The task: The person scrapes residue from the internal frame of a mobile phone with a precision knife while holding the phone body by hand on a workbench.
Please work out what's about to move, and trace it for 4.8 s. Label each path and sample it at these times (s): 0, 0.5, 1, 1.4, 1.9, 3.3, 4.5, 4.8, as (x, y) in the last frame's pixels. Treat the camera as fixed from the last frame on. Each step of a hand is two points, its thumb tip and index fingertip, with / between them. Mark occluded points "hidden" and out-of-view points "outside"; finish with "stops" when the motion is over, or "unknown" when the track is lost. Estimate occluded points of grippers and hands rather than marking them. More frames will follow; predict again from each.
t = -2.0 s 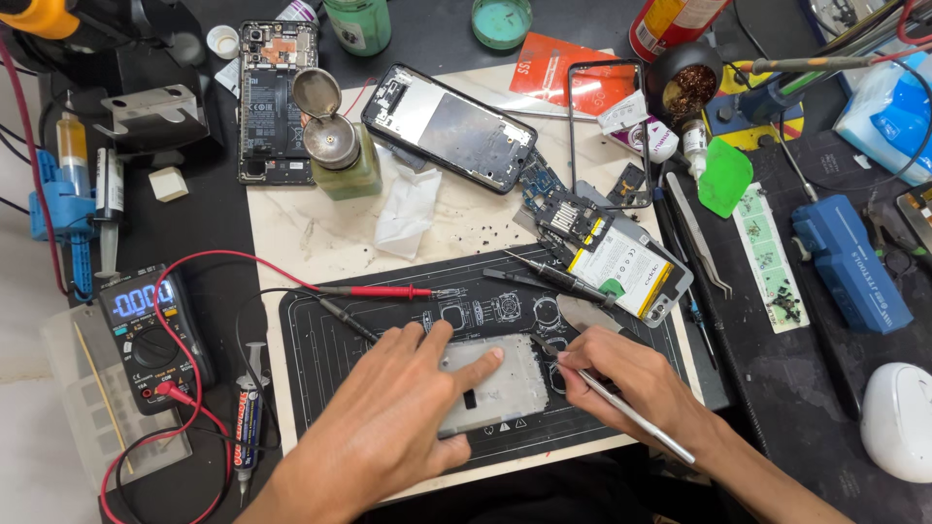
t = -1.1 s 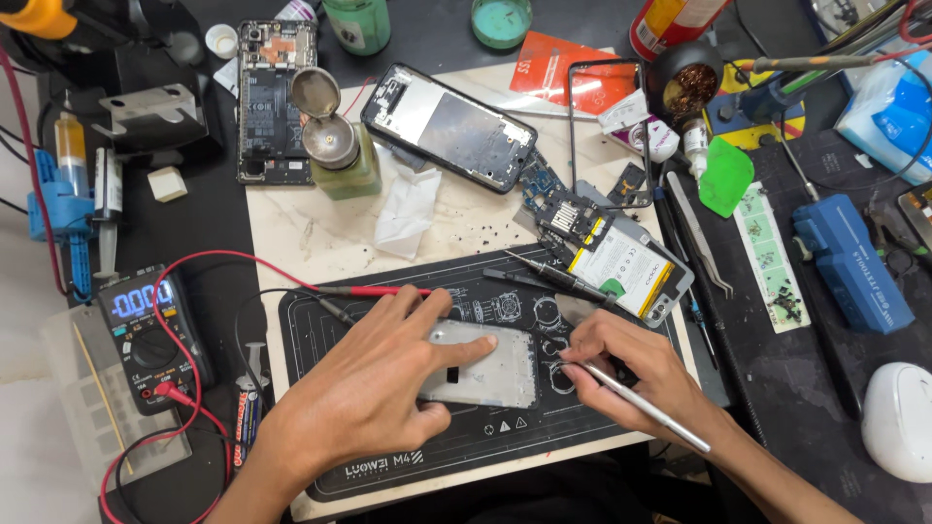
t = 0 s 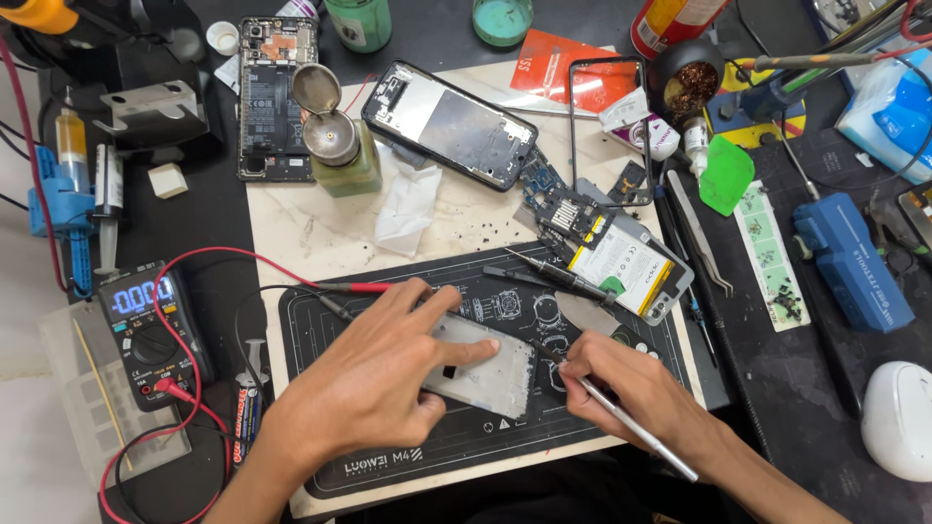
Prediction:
silver precision knife: (623, 418) (637, 404) (626, 407) (622, 407) (618, 404) (638, 400) (627, 408) (620, 397)
left hand: (422, 409)/(486, 345) (423, 400)/(489, 342) (431, 416)/(497, 342) (434, 408)/(503, 339) (433, 408)/(504, 338) (441, 424)/(493, 348) (436, 419)/(490, 347) (422, 404)/(500, 337)

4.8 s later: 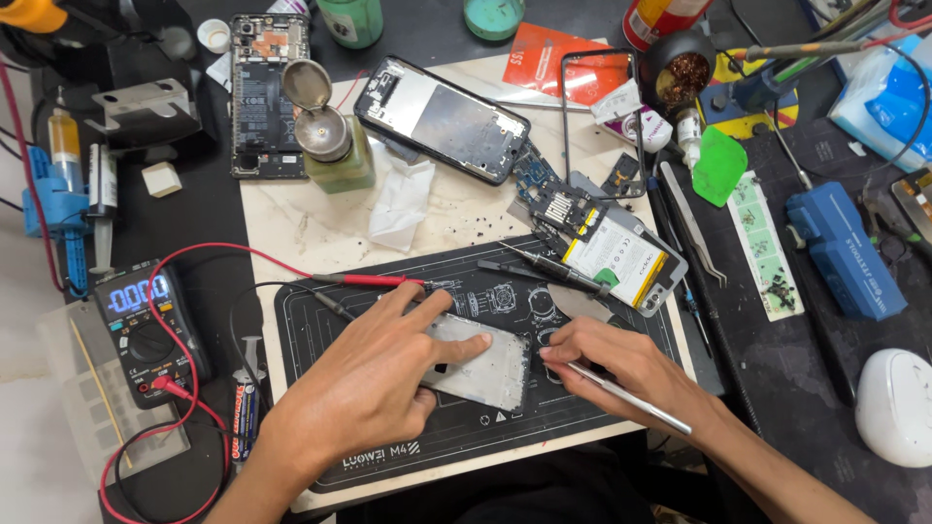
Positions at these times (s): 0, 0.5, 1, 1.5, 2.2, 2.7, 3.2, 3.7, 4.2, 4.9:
gray phone internal frame: (447, 357) (446, 358) (447, 357) (447, 362) (454, 375) (474, 392) stops
silver precision knife: (613, 389) (620, 388) (604, 385) (621, 405) (618, 402) (610, 421) (616, 422) (607, 415) stops
left hand: (416, 400)/(492, 331) (416, 402)/(492, 334) (414, 402)/(489, 333) (420, 409)/(485, 337) (456, 433)/(470, 328) (506, 437)/(466, 343) stops
right hand: (560, 381)/(551, 358) (562, 378)/(563, 359) (549, 376)/(543, 353) (564, 372)/(563, 352) (568, 367)/(573, 342) (563, 393)/(573, 379) (567, 391)/(578, 377) (556, 387)/(566, 370) stops

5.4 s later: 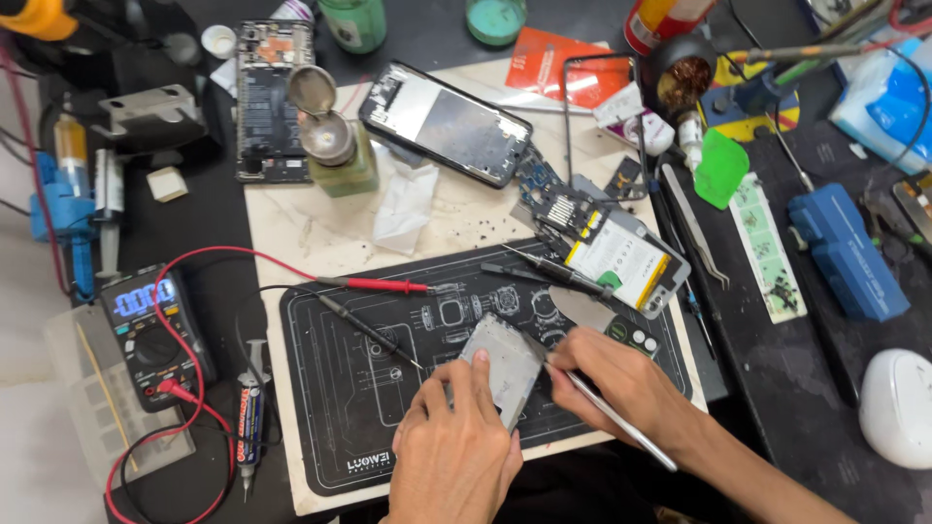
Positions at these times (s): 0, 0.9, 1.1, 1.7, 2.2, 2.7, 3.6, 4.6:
gray phone internal frame: (482, 394) (483, 393) (482, 393) (483, 394) (482, 392) (483, 393) (500, 405) (498, 405)
silver precision knife: (610, 413) (607, 406) (607, 405) (605, 406) (603, 404) (598, 398) (607, 423) (594, 417)
left hand: (509, 442)/(475, 350) (511, 440)/(471, 355) (510, 442)/(476, 350) (511, 442)/(477, 351) (511, 441)/(478, 349) (514, 438)/(480, 346) (519, 460)/(493, 359) (514, 458)/(492, 362)
right hand: (553, 384)/(564, 364) (548, 375)/(559, 359) (550, 384)/(561, 364) (549, 376)/(561, 362) (549, 371)/(560, 361) (547, 370)/(552, 352) (561, 395)/(567, 384) (550, 387)/(556, 372)

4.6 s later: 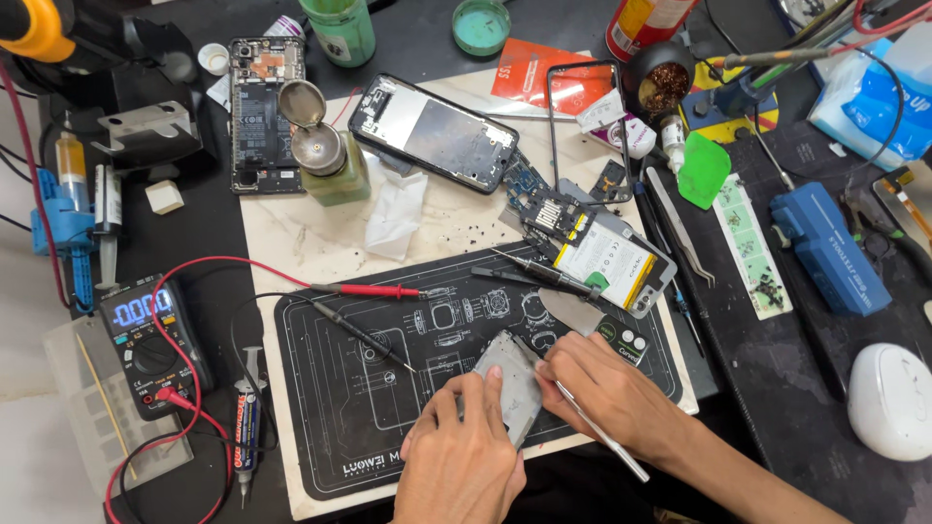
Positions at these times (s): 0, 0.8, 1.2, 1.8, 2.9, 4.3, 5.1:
silver precision knife: (585, 416) (585, 406) (588, 411) (587, 409) (583, 394) (609, 434) (611, 436)
right hand: (543, 388)/(547, 372) (537, 383)/(542, 365) (540, 389)/(547, 372) (542, 386)/(549, 371) (540, 379)/(546, 364) (560, 404)/(564, 387) (555, 395)/(561, 383)

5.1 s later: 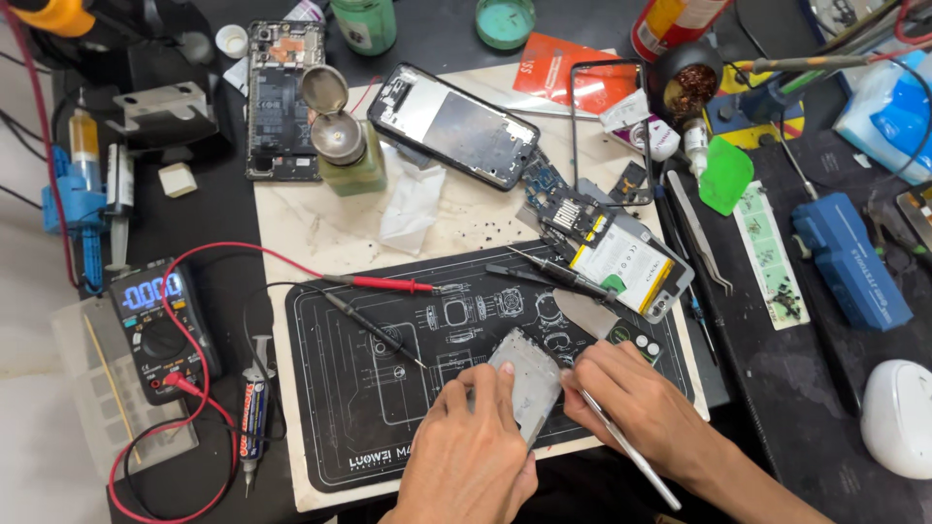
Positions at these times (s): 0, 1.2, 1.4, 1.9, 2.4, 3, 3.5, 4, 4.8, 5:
gray phone internal frame: (507, 403) (509, 403) (508, 402) (509, 403) (506, 403) (506, 403) (503, 403) (504, 404) (476, 339) (473, 343)
silver precision knife: (620, 438) (618, 426) (620, 425) (620, 425) (615, 416) (613, 402) (611, 415) (608, 413) (633, 398) (647, 380)
left hand: (520, 462)/(496, 363) (522, 466)/(499, 366) (522, 464)/(498, 366) (521, 464)/(500, 365) (518, 463)/(496, 367) (517, 464)/(495, 370) (518, 463)/(496, 367) (521, 464)/(494, 370) (457, 382)/(481, 317) (463, 385)/(476, 327)
right hand: (564, 394)/(572, 383) (570, 401)/(574, 377) (573, 402)/(570, 375) (571, 394)/(576, 381) (567, 396)/(568, 378) (570, 387)/(575, 372) (559, 391)/(570, 383) (556, 385)/(569, 376) (583, 357)/(599, 348) (603, 336)/(622, 325)

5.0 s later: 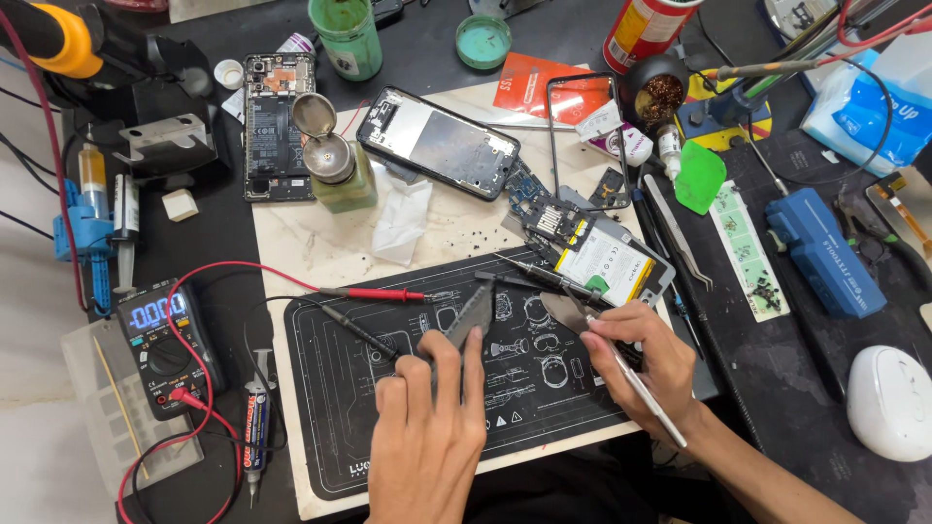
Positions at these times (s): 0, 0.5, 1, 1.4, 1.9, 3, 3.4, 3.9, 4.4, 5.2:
gray phone internal frame: (460, 346) (463, 366) (480, 405) (494, 396) (490, 371) stops
silver precision knife: (631, 377) (625, 385) (594, 410) (604, 407) (609, 428) (609, 434) (607, 435) (596, 426) (620, 427) (613, 432)
left hand: (451, 387)/(462, 331) (440, 417)/(474, 343) (440, 432)/(476, 369) (477, 425)/(482, 377) (487, 399)/(484, 359) (498, 401)/(500, 358) (497, 400)/(500, 359) (497, 402)/(502, 363) (494, 404)/(500, 361) (492, 408)/(499, 361)
right hand: (587, 336)/(604, 324) (573, 350)/(589, 332) (549, 400)/(560, 393) (559, 392)/(566, 371) (559, 400)/(564, 383) (560, 403)/(563, 386) (556, 404)/(565, 389) (550, 404)/(556, 384) (559, 396)/(568, 379) (559, 407)/(560, 385)

